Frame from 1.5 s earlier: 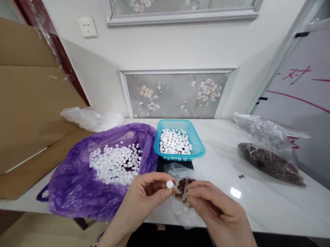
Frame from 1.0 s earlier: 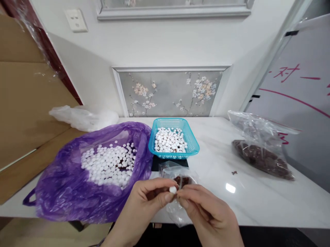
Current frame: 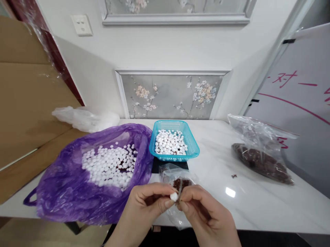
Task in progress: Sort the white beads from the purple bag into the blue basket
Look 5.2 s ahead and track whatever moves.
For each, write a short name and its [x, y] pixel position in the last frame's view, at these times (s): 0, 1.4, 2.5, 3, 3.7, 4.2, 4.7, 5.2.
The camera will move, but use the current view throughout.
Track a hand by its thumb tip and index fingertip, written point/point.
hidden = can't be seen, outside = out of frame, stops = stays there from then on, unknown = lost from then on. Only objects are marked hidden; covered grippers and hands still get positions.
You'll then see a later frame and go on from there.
white bead: [174, 197] [160, 183] [153, 143] hidden hidden hidden hidden hidden
white bead: hidden hidden hidden hidden [149, 168] [173, 186] [175, 188] [174, 189]
left hand: [175, 199]/[176, 194] [162, 185]/[160, 179] [157, 143]/[157, 139] [134, 146]/[139, 143] [147, 168]/[151, 164] [174, 187]/[175, 181] [175, 192]/[178, 183] [176, 193]/[179, 183]
right hand: [182, 199]/[181, 208] [188, 193]/[181, 193] unknown

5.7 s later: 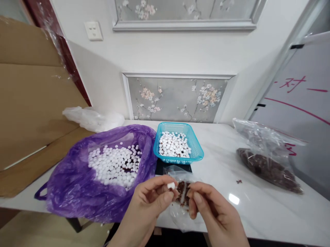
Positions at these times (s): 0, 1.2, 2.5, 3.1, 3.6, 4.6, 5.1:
white bead: hidden hidden [177, 186] [180, 195] [182, 199] [178, 195] [176, 200]
left hand: [172, 191]/[172, 181] [165, 137]/[160, 125] [179, 184]/[181, 182] [182, 196]/[184, 192] [182, 201]/[183, 196] [176, 195]/[179, 190] [184, 207]/[180, 198]
right hand: [196, 192]/[189, 191] [178, 197]/[167, 197] [182, 189]/[175, 189] [195, 200]/[191, 198] [186, 203]/[191, 202] [194, 201]/[189, 195] [195, 198]/[190, 195]

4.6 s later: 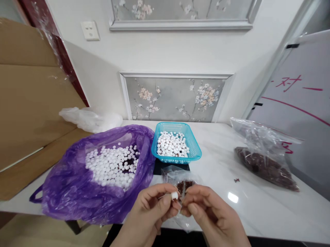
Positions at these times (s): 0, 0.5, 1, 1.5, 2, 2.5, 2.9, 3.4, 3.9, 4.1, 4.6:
white bead: [174, 196] [173, 201] [171, 200] [164, 193] [164, 153] hidden hidden hidden hidden hidden hidden
white bead: hidden hidden hidden hidden hidden hidden hidden [148, 175] [172, 193] [172, 194] [172, 196]
left hand: [173, 196]/[175, 191] [180, 208]/[176, 199] [178, 207]/[174, 200] [167, 197]/[166, 192] [167, 156]/[167, 150] [159, 152]/[165, 145] [122, 171]/[132, 168] [148, 174]/[150, 169] [173, 193]/[175, 189] [174, 194]/[176, 191] [174, 199]/[174, 195]
right hand: [190, 201]/[186, 195] [192, 198]/[187, 196] [195, 199]/[189, 197] [210, 198]/[199, 194] [186, 196]/[174, 195] [176, 189]/[166, 189] [167, 190]/[161, 194] [174, 194]/[173, 194] [179, 202]/[179, 206] stops

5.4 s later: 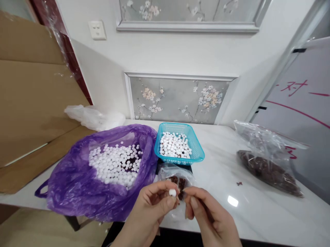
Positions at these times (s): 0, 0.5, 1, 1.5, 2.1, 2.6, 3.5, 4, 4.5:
left hand: [177, 198]/[176, 187] [172, 199]/[171, 195] [173, 200]/[173, 189] [171, 174]/[175, 174] [147, 148]/[150, 147] [130, 154]/[130, 154] [179, 193]/[178, 191] [178, 196]/[178, 193] [176, 195]/[174, 191]
right hand: [192, 198]/[185, 194] [196, 197]/[188, 193] [167, 193]/[160, 192] [169, 194]/[161, 194] [171, 191]/[167, 199] [176, 191]/[171, 197] [182, 200]/[180, 205] [182, 200]/[181, 208] [181, 200]/[178, 208]

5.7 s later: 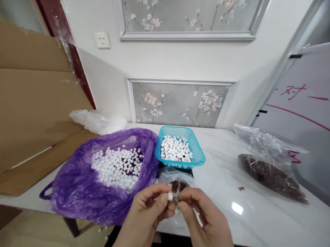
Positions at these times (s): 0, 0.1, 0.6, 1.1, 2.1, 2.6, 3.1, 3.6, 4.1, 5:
white bead: hidden hidden hidden hidden hidden [144, 165] [175, 190] [176, 194] [176, 195] [174, 196]
left hand: [171, 195]/[170, 192] [168, 193]/[168, 191] [172, 202]/[169, 196] [172, 202]/[168, 188] [132, 160]/[132, 159] [143, 165]/[145, 162] [176, 187]/[178, 186] [178, 191]/[178, 190] [177, 192]/[177, 189] [176, 194]/[175, 192]
right hand: [182, 201]/[178, 202] [188, 200]/[183, 200] [185, 204]/[180, 210] [171, 195]/[163, 193] [173, 193]/[165, 199] [175, 192]/[172, 197] [186, 194]/[184, 195] [183, 198]/[181, 202] [184, 200]/[180, 206] [179, 200]/[176, 203]

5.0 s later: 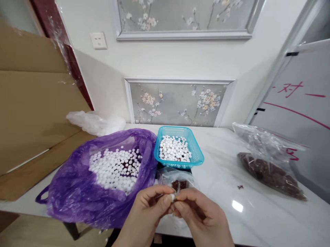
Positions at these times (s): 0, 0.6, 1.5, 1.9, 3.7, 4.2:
white bead: [172, 197] [169, 195] [164, 197] [168, 203] [169, 211] [164, 210]
left hand: [174, 195]/[173, 192] [174, 199]/[172, 191] [167, 198]/[168, 194] [171, 212]/[172, 201] [171, 215]/[178, 212] [169, 220]/[170, 210]
right hand: [177, 201]/[174, 205] [184, 201]/[179, 200] [191, 195]/[186, 196] [176, 193]/[170, 195] [175, 210]/[176, 216] [191, 204]/[189, 210]

